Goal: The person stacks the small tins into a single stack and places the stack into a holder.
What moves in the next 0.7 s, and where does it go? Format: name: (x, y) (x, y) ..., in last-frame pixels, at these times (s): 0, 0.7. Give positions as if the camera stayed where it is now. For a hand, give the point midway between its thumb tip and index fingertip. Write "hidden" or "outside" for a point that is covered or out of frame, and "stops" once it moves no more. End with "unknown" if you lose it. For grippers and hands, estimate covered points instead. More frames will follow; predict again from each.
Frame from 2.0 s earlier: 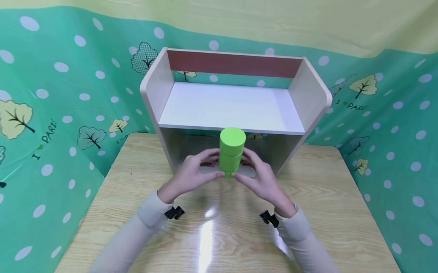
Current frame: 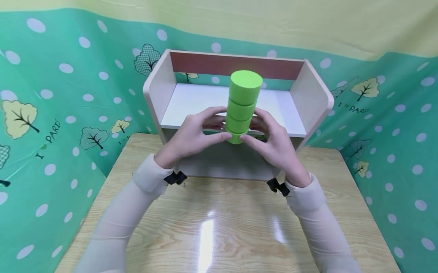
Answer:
stack of green round tins: (242, 105) (241, 92)
left hand: (228, 123) (230, 108)
right hand: (242, 122) (242, 108)

